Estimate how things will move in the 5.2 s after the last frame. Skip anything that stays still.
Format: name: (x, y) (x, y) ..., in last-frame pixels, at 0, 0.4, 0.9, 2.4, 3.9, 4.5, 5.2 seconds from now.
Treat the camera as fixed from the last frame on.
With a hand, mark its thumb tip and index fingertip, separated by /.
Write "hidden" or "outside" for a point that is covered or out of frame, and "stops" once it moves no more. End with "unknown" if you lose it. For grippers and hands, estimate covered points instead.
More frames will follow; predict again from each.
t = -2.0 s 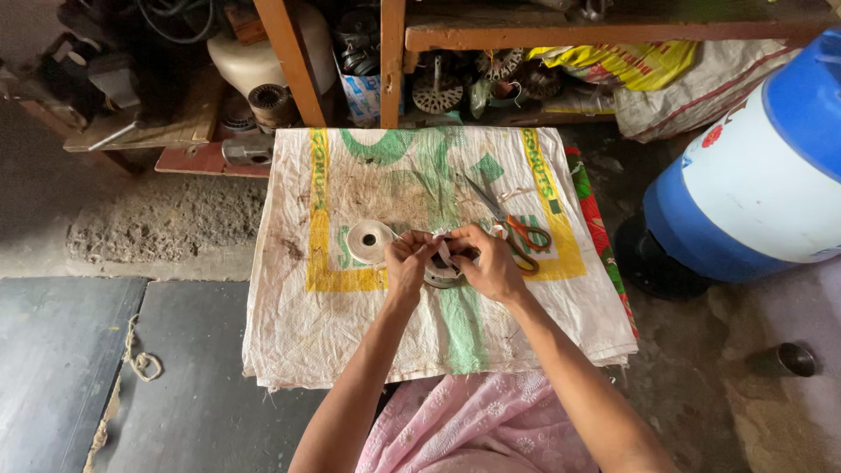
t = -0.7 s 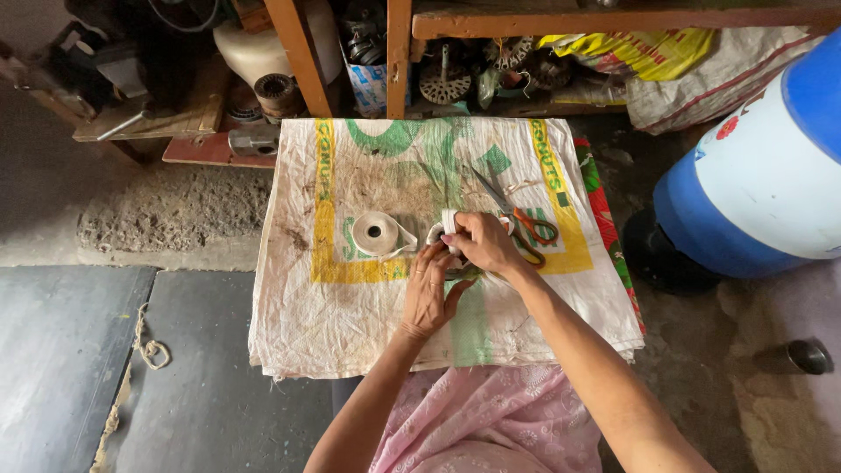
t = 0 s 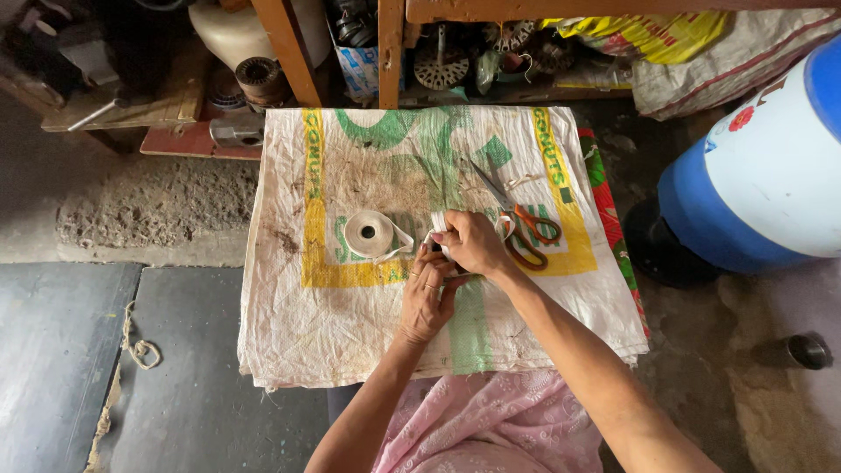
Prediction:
strip of white cotton tape: (439, 223) (438, 222) (439, 221) (457, 241) (493, 260) (454, 287) (443, 314)
left hand: (457, 278)/(453, 263) (458, 279)/(452, 267) (458, 278)/(451, 267) (457, 269)/(457, 259) (451, 268)/(453, 265) (425, 232)/(430, 227) (425, 222)/(432, 221)
right hand: (433, 233)/(455, 238) (432, 232)/(455, 236) (433, 231)/(454, 236) (450, 265)/(461, 265) (498, 276)/(498, 275) (443, 362)/(453, 350) (436, 381)/(452, 371)

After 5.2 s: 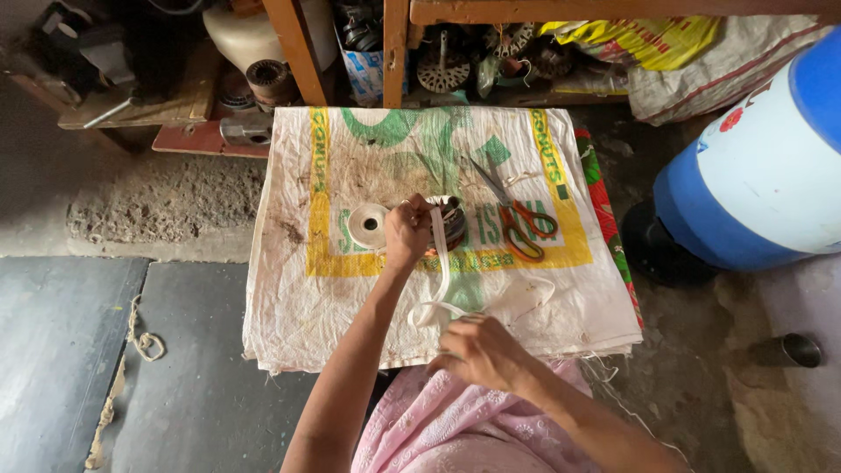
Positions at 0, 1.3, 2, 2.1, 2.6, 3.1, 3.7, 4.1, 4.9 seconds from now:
strip of white cotton tape: (440, 300) (445, 337) (444, 331) (444, 331) (443, 334) (444, 335) (443, 333) (456, 325) (468, 332)
left hand: (424, 212)/(431, 211) (421, 218)/(429, 215) (426, 217)/(433, 211) (429, 216)/(434, 211) (426, 221)/(434, 213) (431, 222)/(435, 215) (449, 241)/(454, 235) (449, 264)/(459, 250) (451, 261)/(462, 249)
right hand: (433, 363)/(448, 354) (533, 281)/(537, 276) (464, 236)/(468, 234) (462, 236)/(466, 232) (460, 234)/(463, 230) (450, 237)/(455, 228) (472, 251)/(473, 244) (472, 268)/(472, 264) (459, 238)/(453, 239)

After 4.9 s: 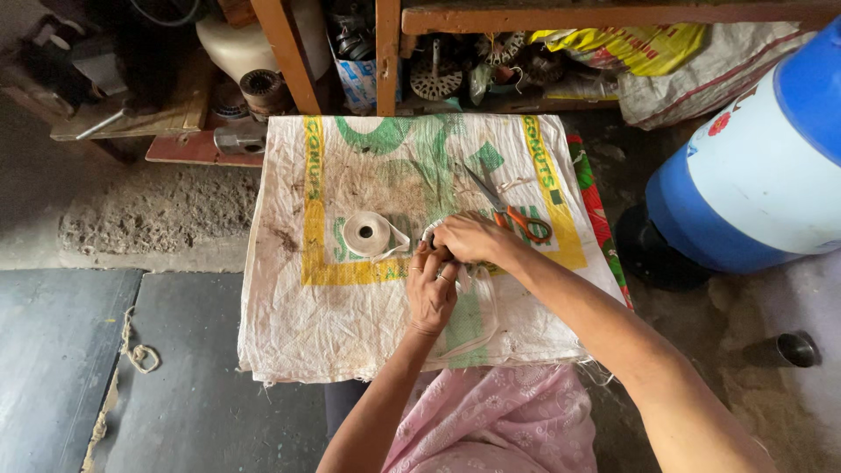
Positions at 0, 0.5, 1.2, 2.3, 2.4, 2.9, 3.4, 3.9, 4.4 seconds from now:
strip of white cotton tape: (467, 342) (464, 342) (484, 209) (485, 274) (479, 289) (470, 282) (460, 263) (487, 175) (466, 243)
right hand: (456, 247)/(450, 249) (452, 238)/(457, 240) (531, 134)/(534, 143) (499, 300)/(497, 298) (493, 321)/(495, 313) (471, 252)/(483, 246) (459, 221)/(472, 224) (512, 88)/(515, 102) (468, 227)/(467, 220)

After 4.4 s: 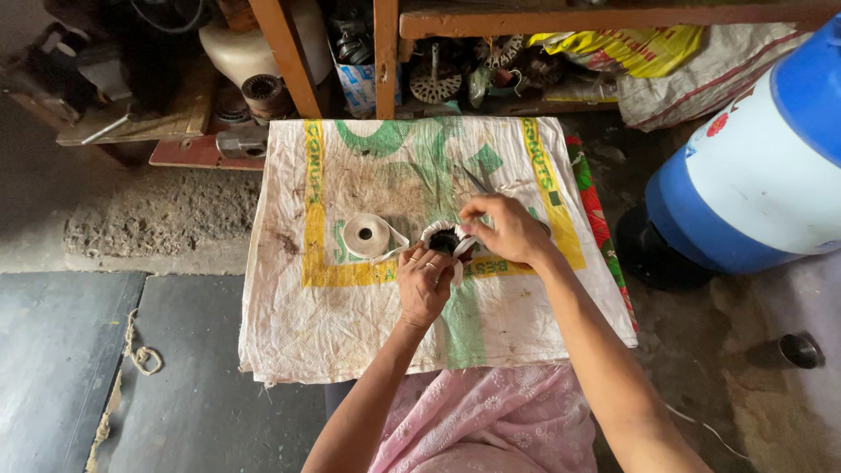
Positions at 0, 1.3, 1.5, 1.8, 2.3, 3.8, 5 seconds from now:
strip of white cotton tape: (465, 243) (460, 234) (447, 240) (448, 226) (425, 218) (436, 231) (432, 217)
right hand: (467, 227)/(465, 220) (456, 211)/(464, 210) (438, 225)/(447, 224) (437, 200)/(439, 195) (429, 194)/(432, 190) (451, 249)/(448, 241) (443, 226)/(456, 232)

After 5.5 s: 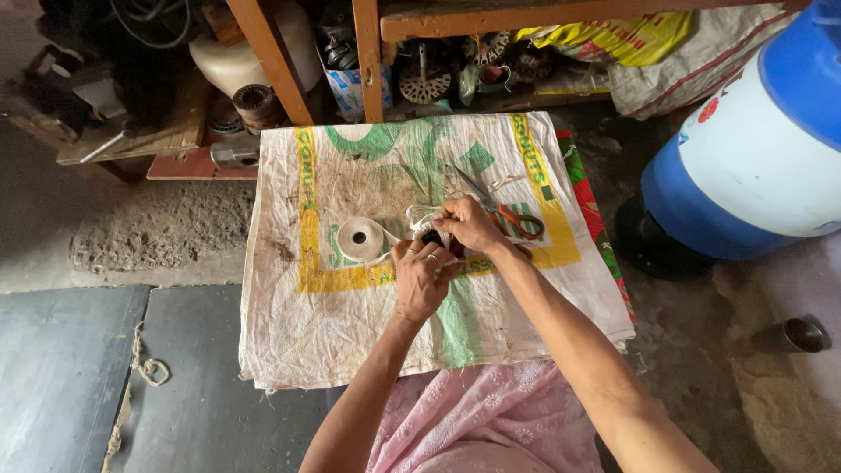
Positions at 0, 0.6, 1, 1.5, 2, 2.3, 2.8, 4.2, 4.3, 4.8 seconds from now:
round metal motor stator: (438, 246) (435, 252) (435, 254) (432, 254) (433, 253) (433, 254) (436, 258) (435, 263) (436, 262) (436, 255)
strip of white cotton tape: (424, 218) (431, 217) (430, 220) (429, 219) (427, 218) (426, 220) (435, 237) (430, 224) (432, 223) (455, 220)
left hand: (462, 264)/(453, 262) (444, 272)/(439, 265) (449, 271)/(441, 266) (450, 269)/(440, 264) (460, 262)/(445, 266) (468, 277)/(437, 265) (445, 257)/(429, 237) (434, 211)/(423, 225) (432, 215)/(423, 226) (451, 284)/(438, 259)
right hand: (433, 224)/(448, 228) (439, 233)/(453, 240) (439, 234)/(455, 241) (440, 234)/(456, 241) (439, 234)/(455, 241) (438, 235)/(454, 242) (433, 241)/(438, 240) (429, 253)/(442, 252) (430, 247)/(436, 248) (427, 238)/(443, 242)

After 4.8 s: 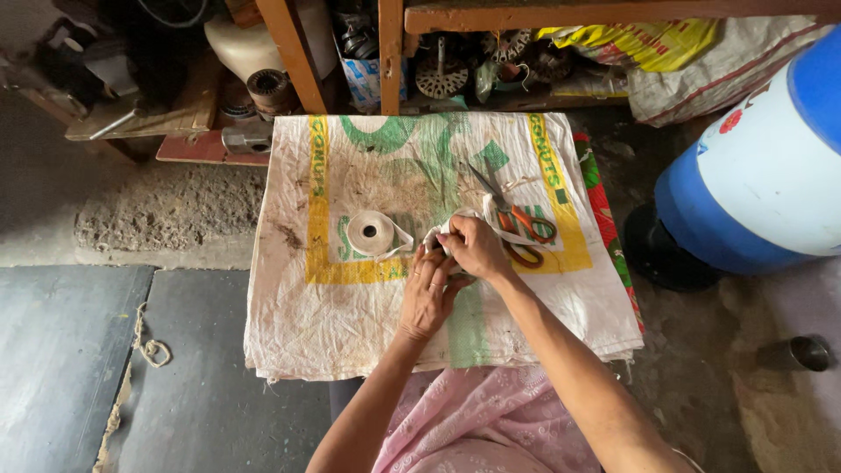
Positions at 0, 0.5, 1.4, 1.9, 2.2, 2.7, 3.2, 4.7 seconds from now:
right hand: (441, 233)/(457, 238) (442, 232)/(456, 239) (443, 233)/(457, 241) (443, 232)/(457, 240) (443, 233)/(454, 240) (442, 231)/(453, 239) (442, 230)/(454, 239) (457, 287)/(462, 247)

